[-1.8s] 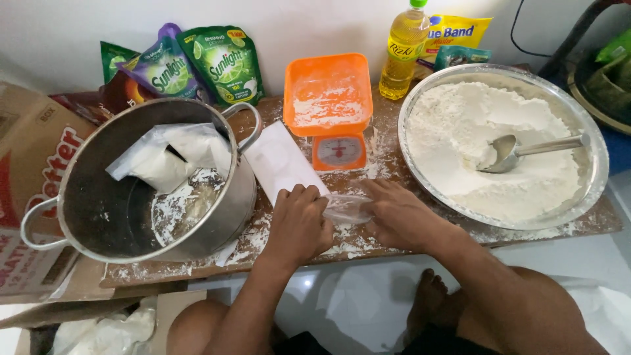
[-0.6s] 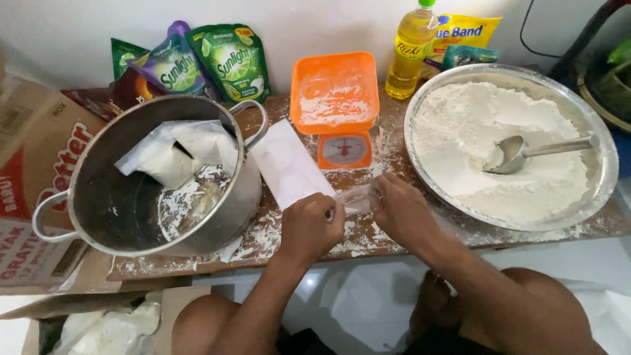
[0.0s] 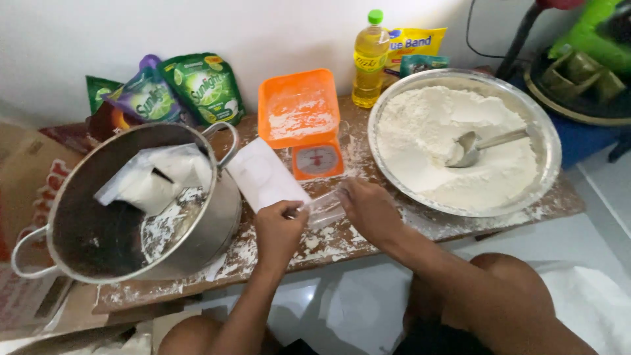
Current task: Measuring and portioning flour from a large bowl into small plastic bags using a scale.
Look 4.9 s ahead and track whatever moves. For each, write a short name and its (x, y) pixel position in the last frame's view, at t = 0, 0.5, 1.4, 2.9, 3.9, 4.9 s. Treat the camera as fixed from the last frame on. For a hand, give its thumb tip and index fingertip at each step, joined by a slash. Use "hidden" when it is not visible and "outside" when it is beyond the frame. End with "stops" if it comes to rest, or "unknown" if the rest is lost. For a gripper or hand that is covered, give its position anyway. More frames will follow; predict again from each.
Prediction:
small clear plastic bag: (325, 209) (338, 193) (438, 158) (435, 163) (431, 163) (438, 161)
metal flour scoop: (479, 147) (479, 147) hidden (482, 143) (473, 126) (485, 146)
left hand: (305, 214)/(303, 204) (323, 191)/(324, 191) (421, 132)/(421, 135) (411, 152)/(412, 155) (408, 155)/(409, 154) (419, 151)/(424, 158)
right hand: (339, 195)/(341, 193) (353, 171)/(352, 169) (467, 132)/(464, 129) (496, 136)/(503, 134) (479, 126)/(483, 121) (502, 139)/(497, 130)

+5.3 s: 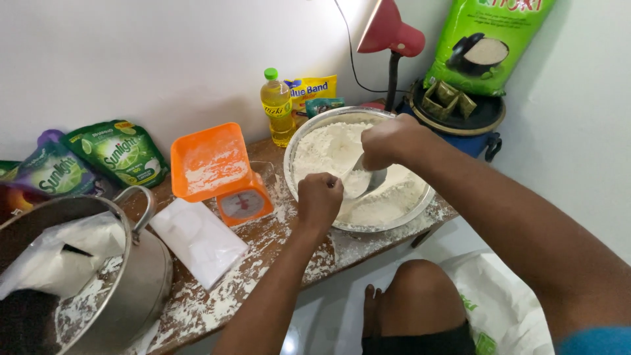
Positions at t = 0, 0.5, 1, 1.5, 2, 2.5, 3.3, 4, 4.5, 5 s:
small clear plastic bag: (347, 192) (337, 191) (340, 186) (336, 186) (336, 186) (341, 183) stops
metal flour scoop: (368, 177) (364, 165) (379, 170) (396, 153) stops
left hand: (337, 185)/(340, 184) (322, 185)/(326, 184) (322, 184)/(326, 183) (320, 176)/(321, 175) (317, 185)/(318, 172) (331, 182)/(333, 168) (314, 190)/(313, 167) (328, 166)/(325, 157) (332, 183)/(332, 179) (332, 167)/(336, 165)
right hand: (365, 162)/(361, 155) (371, 154)/(384, 157) (378, 153)/(384, 153) (352, 166)/(362, 159) (357, 170)/(351, 169) (355, 173)/(348, 163) (357, 170)/(349, 160) (347, 170)/(352, 171) (347, 189)/(346, 163) (353, 169)/(347, 165)

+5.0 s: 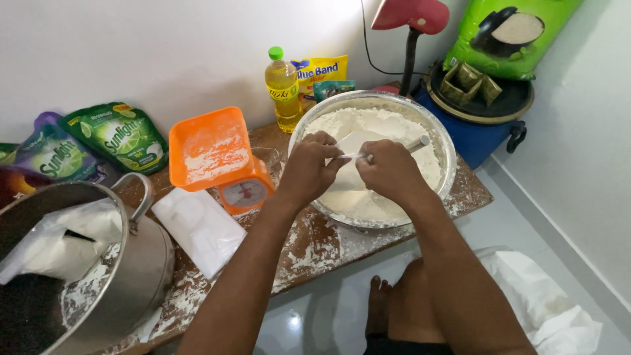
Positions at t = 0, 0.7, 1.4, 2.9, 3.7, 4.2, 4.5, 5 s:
small clear plastic bag: (348, 173) (343, 174) (345, 172) (349, 174) (321, 140) (232, 120) (179, 134) (188, 140)
left hand: (342, 159)/(346, 157) (334, 169)/(336, 165) (333, 165)/(332, 168) (326, 170)/(326, 168) (297, 124)/(301, 129) (186, 110)/(203, 118) (125, 125)/(140, 130) (146, 138)/(154, 147)
right hand: (365, 162)/(358, 157) (363, 169)/(360, 172) (345, 155)/(360, 162) (370, 155)/(371, 149) (343, 115)/(346, 115) (250, 76)/(253, 76) (198, 89)/(201, 92) (208, 103)/(207, 106)

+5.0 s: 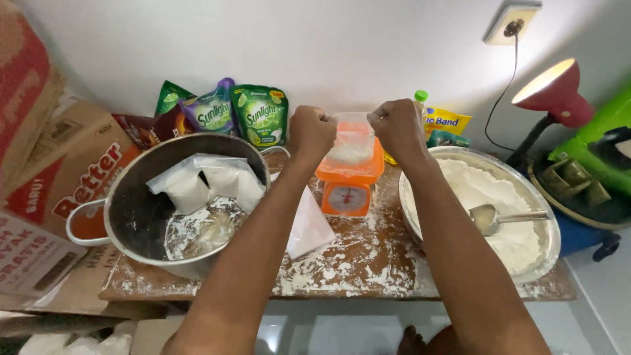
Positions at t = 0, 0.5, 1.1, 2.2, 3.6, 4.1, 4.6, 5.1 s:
left hand: (325, 126)/(331, 135) (325, 133)/(331, 143) (323, 134)/(331, 137) (331, 246)/(335, 269) (325, 267)/(329, 285) (324, 267)/(330, 284) (326, 268)/(329, 284) (339, 221)/(340, 227)
right hand: (376, 117)/(371, 118) (367, 129)/(365, 131) (370, 128)/(366, 131) (371, 249)/(371, 258) (351, 305)/(353, 307) (351, 305)/(354, 308) (353, 303)/(360, 309) (371, 235)/(371, 234)

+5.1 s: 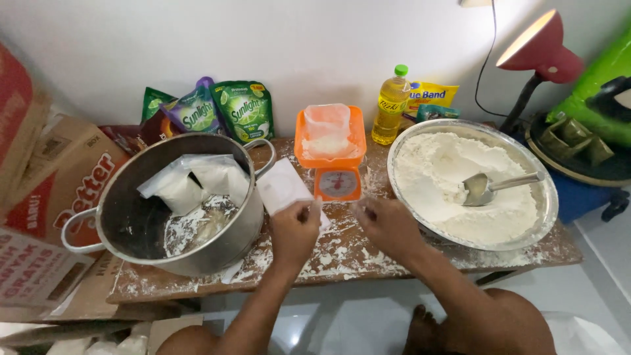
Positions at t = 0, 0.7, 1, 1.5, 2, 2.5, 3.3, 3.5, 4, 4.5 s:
small clear plastic bag: (326, 130) (326, 132) (326, 134) (326, 112) (403, 104) (449, 147) (444, 196) (449, 195) stops
metal flour scoop: (494, 187) (494, 187) (494, 187) (494, 187) (494, 187) (494, 187) (494, 187) (480, 194) (497, 183) (548, 173)
left hand: (319, 204)/(321, 210) (309, 117)/(302, 136) (301, 124)/(307, 135) (302, 98)/(308, 110) (381, 82)/(377, 104) (427, 128)/(428, 137) (427, 182)/(428, 191) (427, 182)/(426, 191) (428, 184)/(426, 192) (431, 181)/(431, 190)
right hand: (355, 215)/(355, 214) (338, 113)/(347, 112) (349, 114)/(346, 123) (352, 91)/(349, 102) (427, 75)/(426, 95) (469, 128)/(465, 128) (463, 171)/(464, 174) (478, 176)/(488, 173) (510, 181)/(511, 188) (561, 169)/(563, 177)

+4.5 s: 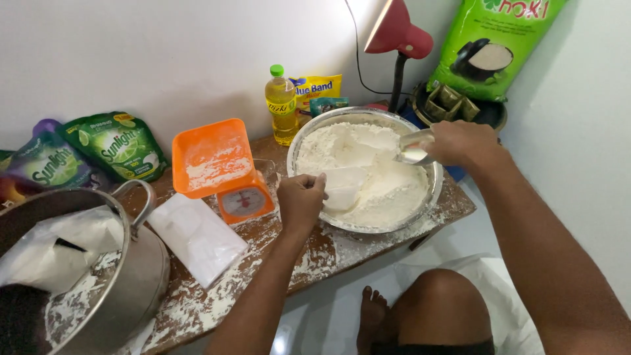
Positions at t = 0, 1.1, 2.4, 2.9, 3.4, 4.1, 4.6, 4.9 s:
metal flour scoop: (418, 146) (407, 143) (353, 180) (351, 178) (409, 138) (419, 161) (428, 155) (428, 155)
right hand: (426, 140)/(432, 145) (417, 141)/(421, 126) (356, 175)/(357, 164) (362, 170)/(361, 165) (422, 129)/(425, 128) (411, 148)/(423, 156) (343, 181)/(356, 173) (362, 174)/(361, 182)

